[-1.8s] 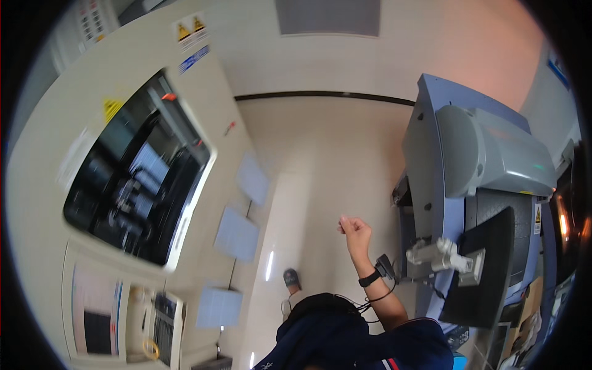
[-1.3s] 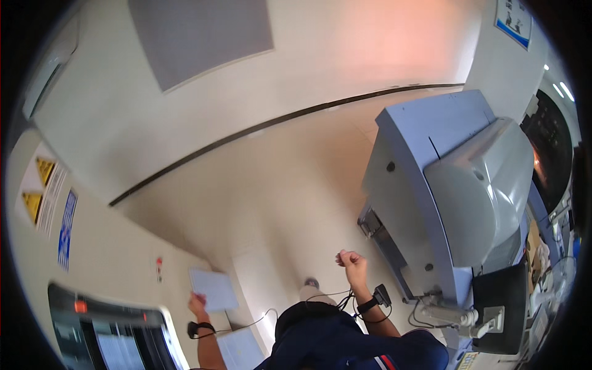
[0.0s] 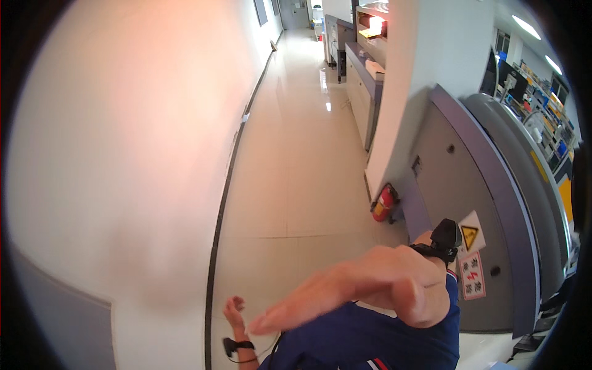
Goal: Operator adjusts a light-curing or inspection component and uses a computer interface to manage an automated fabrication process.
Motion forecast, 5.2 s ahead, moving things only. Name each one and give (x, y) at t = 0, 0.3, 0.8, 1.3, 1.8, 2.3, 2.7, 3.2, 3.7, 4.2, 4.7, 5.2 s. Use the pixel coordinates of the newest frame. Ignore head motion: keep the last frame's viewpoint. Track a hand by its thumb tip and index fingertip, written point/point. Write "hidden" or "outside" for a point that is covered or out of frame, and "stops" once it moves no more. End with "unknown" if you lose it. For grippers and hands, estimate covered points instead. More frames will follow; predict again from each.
hinged metal panel with three fans: (369, 33) (369, 33) (369, 33) (369, 33) (369, 33) (369, 33) (369, 33) (369, 33) (373, 48) (371, 43) (373, 38) (376, 39)
left hand: (228, 296)/(237, 295) (251, 295)/(258, 300) (229, 160)/(233, 166) (267, 148)/(266, 149) (275, 111)/(273, 113) (311, 93)/(311, 95) (316, 82)/(315, 86) (325, 78)/(326, 83) (328, 79)/(328, 83) (324, 88)/(326, 89) stops
right hand: (453, 286)/(268, 321) (250, 55)/(215, 108) (263, 24)/(245, 41) (292, 15)/(275, 23) (306, 10)/(296, 15) (331, 11)/(326, 15) (345, 17)/(342, 21) (352, 35)/(352, 37) (368, 51)/(369, 53) (368, 46)/(369, 47) (374, 33)/(375, 34) (379, 31)/(380, 33)

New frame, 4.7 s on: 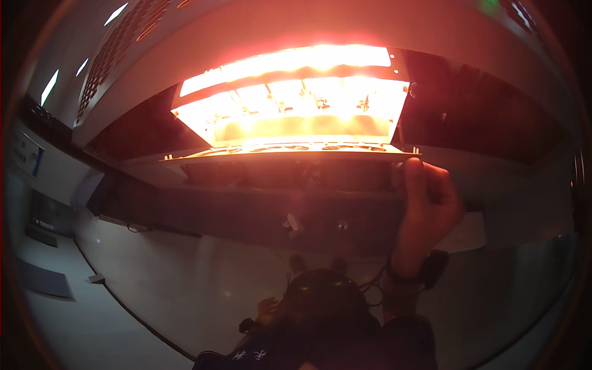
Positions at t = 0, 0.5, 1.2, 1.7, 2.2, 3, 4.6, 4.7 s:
hinged metal panel with three fans: (294, 164) (289, 145) (278, 140) (276, 142) (277, 136) (277, 149) (276, 150) (273, 150)
left hand: (273, 303)/(276, 296) (283, 302)/(282, 297) (275, 298)/(277, 294) (270, 292)/(273, 287) (275, 292)/(278, 286) (288, 291)/(289, 285) (287, 301)/(285, 293) (286, 300)/(283, 295)
right hand: (406, 162)/(407, 164) (411, 125)/(412, 131) (414, 122)/(414, 128) (412, 121)/(412, 127) (402, 119)/(404, 126) (399, 146)/(399, 142) (416, 140)/(412, 140) (411, 138)/(408, 137)

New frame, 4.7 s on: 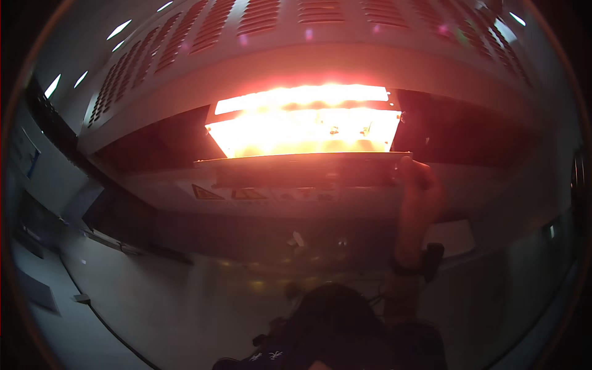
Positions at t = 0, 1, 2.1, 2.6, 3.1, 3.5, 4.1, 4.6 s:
hinged metal panel with three fans: (304, 169) (308, 150) (307, 193) (305, 191) (305, 191) hidden hidden hidden
left hand: (284, 321)/(280, 316) (283, 309)/(282, 305) (264, 328)/(265, 325) (316, 333)/(316, 331) (382, 309)/(379, 312) (495, 278)/(492, 281) (497, 260)/(494, 262) (544, 218)/(542, 220)
right hand: (405, 160)/(402, 160) (394, 120)/(390, 130) (367, 211)/(365, 208) (444, 295)/(432, 293) (503, 350)/(498, 352) outside unknown

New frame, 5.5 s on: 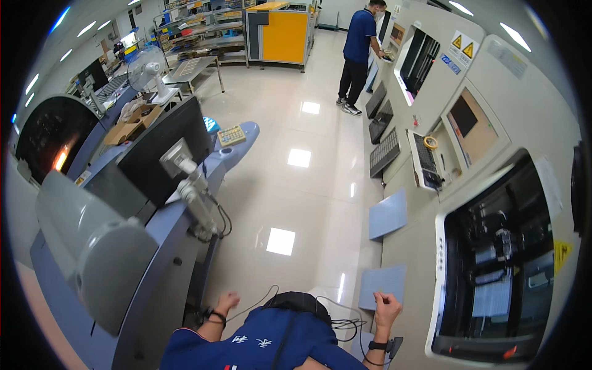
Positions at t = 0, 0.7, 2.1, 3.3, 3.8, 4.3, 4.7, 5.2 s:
black wired computer mouse: hidden hidden hidden (134, 78) (134, 78) (134, 90) stops
left hand: (237, 300)/(235, 294) (276, 234)/(279, 239) (231, 73)/(233, 76) (184, 58)/(185, 59) (174, 65)/(175, 67) (158, 74)/(158, 76) stops
right hand: (377, 293)/(377, 296) (332, 81)/(330, 83) (268, 15)/(256, 16) (189, 41)/(190, 43) (146, 58)/(145, 60) (137, 91)/(130, 94) stops

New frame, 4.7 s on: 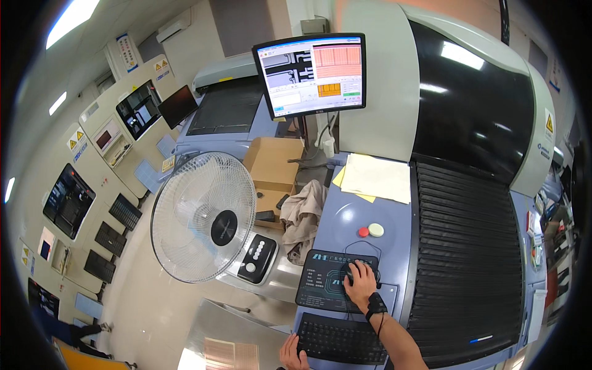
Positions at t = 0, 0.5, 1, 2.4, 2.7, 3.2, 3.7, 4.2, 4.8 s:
left hand: (306, 350)/(297, 337) (309, 353)/(302, 340) (305, 351)/(301, 339) (305, 349)/(301, 337) (302, 346)/(297, 335) (294, 346)/(290, 335) (294, 349)/(294, 335) (299, 347)/(297, 335) (296, 344)/(294, 331)

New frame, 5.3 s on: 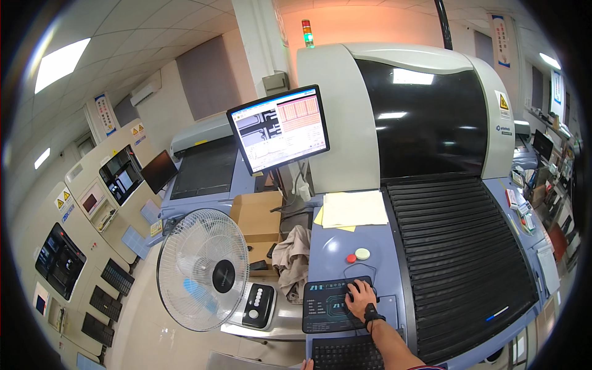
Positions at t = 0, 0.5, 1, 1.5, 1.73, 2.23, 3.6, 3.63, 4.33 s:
left hand: outside/(309, 361) (314, 369)/(309, 360) outside/(316, 365) outside outside outside/(312, 364) outside/(313, 366) outside/(313, 367) outside

